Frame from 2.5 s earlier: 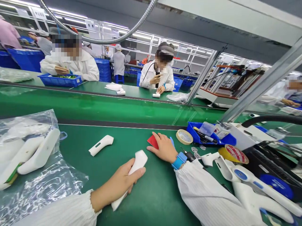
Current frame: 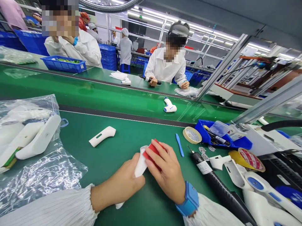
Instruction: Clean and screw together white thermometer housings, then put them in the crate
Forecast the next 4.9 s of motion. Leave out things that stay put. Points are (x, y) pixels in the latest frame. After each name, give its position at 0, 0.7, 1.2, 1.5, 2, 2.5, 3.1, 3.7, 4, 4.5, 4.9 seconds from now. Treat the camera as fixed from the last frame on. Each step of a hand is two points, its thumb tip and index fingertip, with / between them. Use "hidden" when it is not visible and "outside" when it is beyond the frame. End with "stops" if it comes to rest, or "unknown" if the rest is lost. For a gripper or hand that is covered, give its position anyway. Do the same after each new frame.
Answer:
red-backed sandpaper square: (154, 154) (154, 152) (156, 154) (156, 155) (156, 161) (154, 151) (155, 150) (155, 151) (157, 149) (174, 156) (173, 157)
right hand: (150, 163)/(146, 153) (150, 162)/(146, 152) (150, 163)/(145, 154) (151, 163)/(145, 155) (151, 164)/(145, 155) (151, 163)/(145, 155) (152, 163)/(145, 155) (151, 163)/(145, 155) (152, 162)/(146, 154) (173, 141)/(168, 134) (175, 141)/(166, 137)

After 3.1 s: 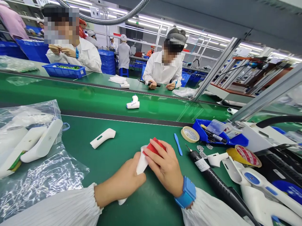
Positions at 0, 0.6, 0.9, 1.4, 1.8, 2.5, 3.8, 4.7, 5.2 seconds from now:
red-backed sandpaper square: (154, 150) (154, 150) (156, 149) (172, 155) (172, 156) (156, 151) (157, 156) (157, 151) (156, 151)
right hand: (151, 161)/(145, 154) (151, 162)/(144, 154) (152, 161)/(146, 153) (171, 140)/(166, 134) (173, 140)/(165, 137) (151, 160)/(145, 155) stops

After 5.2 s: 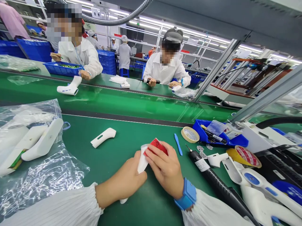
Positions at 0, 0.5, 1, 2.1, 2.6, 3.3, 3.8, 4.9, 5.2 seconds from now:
red-backed sandpaper square: (156, 150) (157, 155) (155, 146) (158, 156) (157, 146) (157, 150) (156, 146) (152, 156) (152, 156)

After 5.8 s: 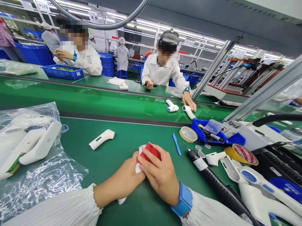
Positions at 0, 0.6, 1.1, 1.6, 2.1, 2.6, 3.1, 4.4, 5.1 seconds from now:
white thermometer housing: (137, 171) (136, 170) (138, 170) (137, 171) (136, 170) (134, 170) (134, 170) (133, 163) hidden
red-backed sandpaper square: (149, 155) (153, 151) (153, 150) (153, 149) (170, 151) (167, 152) (153, 152) (154, 147) (161, 156)
left hand: (142, 169)/(146, 162) (142, 169)/(145, 161) (141, 170)/(146, 160) (141, 171)/(146, 159) (142, 171)/(144, 159) (143, 168)/(143, 161) (141, 169)/(143, 159) (143, 165)/(138, 155) unknown
right hand: (146, 157)/(140, 151) (148, 158)/(142, 151) (148, 158)/(141, 151) (149, 157)/(142, 150) (166, 138)/(163, 132) (168, 137)/(161, 136) (147, 161)/(141, 154) (150, 150)/(150, 140) (267, 172)/(258, 166)

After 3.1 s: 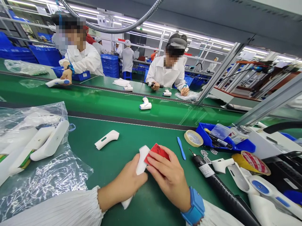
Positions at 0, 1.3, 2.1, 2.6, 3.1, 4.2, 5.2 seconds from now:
white thermometer housing: (139, 173) (137, 165) hidden hidden (138, 165) (141, 173) (141, 174)
red-backed sandpaper square: (158, 156) (160, 150) (167, 157) stops
small white wiping cloth: hidden hidden hidden (281, 186) (272, 155) (148, 154) (158, 150)
left hand: (145, 172)/(148, 162) (148, 168)/(143, 157) unknown
right hand: (152, 164)/(146, 157) (155, 154)/(156, 143) (283, 186)/(273, 178) (278, 175)/(276, 173) outside/(274, 147) (146, 152)/(146, 155) (161, 139)/(162, 142)

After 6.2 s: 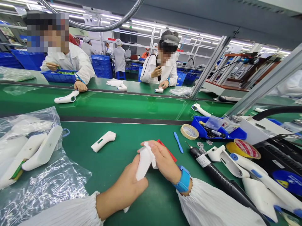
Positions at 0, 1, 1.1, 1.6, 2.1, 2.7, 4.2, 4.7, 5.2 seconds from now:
red-backed sandpaper square: (166, 151) (166, 151) (166, 151) (166, 151) (166, 151) (166, 151) (160, 158) (157, 154) (157, 153)
small white wiping cloth: (151, 154) (154, 155) (154, 155) (153, 156) (156, 151) hidden (181, 138) stops
left hand: (143, 178)/(150, 163) (146, 184)/(151, 166) (146, 184)/(150, 168) (145, 181)/(149, 167) (143, 178)/(146, 168) (143, 175)/(143, 170) (142, 178)/(147, 168) stops
right hand: (150, 143)/(141, 146) (151, 142)/(144, 144) (151, 142)/(144, 145) (151, 143)/(143, 145) (159, 139)/(150, 140) (166, 140)/(168, 137) (156, 164)/(150, 152) (154, 163)/(146, 154) (153, 162)/(146, 155)

